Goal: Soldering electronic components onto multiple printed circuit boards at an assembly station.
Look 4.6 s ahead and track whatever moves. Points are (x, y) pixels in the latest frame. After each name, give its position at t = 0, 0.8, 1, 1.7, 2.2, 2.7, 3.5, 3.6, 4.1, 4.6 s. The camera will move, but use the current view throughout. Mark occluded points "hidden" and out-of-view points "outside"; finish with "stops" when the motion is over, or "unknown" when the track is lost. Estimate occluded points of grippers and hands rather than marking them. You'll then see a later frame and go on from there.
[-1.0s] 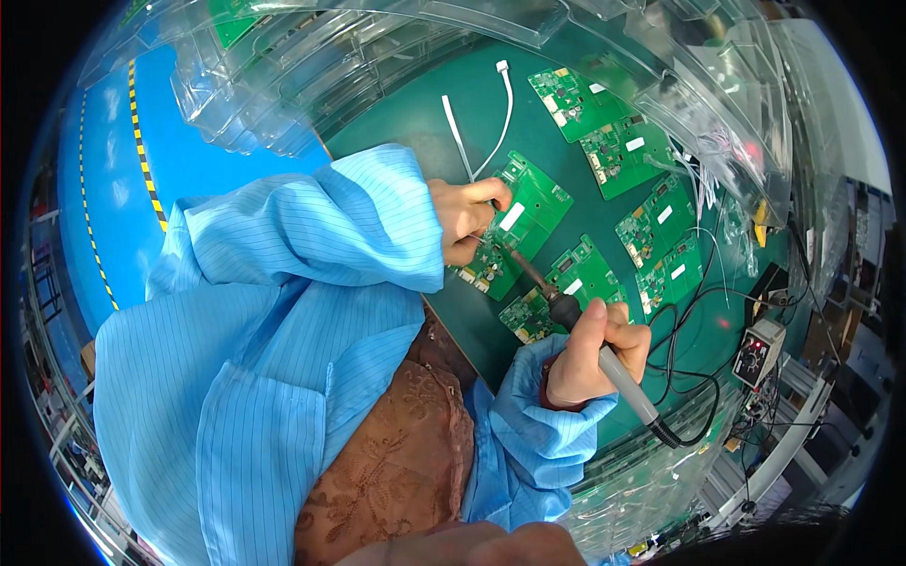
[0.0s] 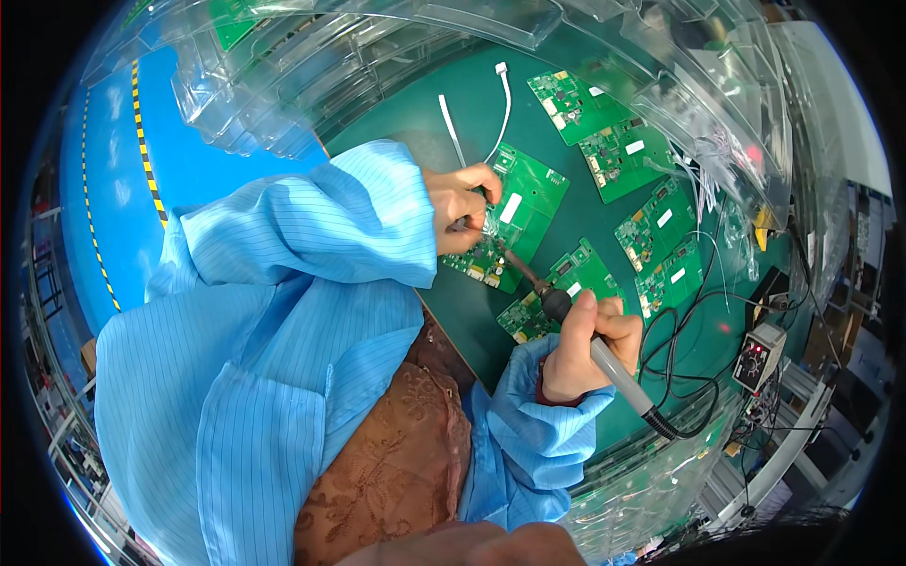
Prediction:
soldering iron with grey handle: (582, 330) (569, 319) (565, 316) (563, 313) (588, 326) (585, 319) (566, 312) (564, 310) (561, 309) (595, 326)

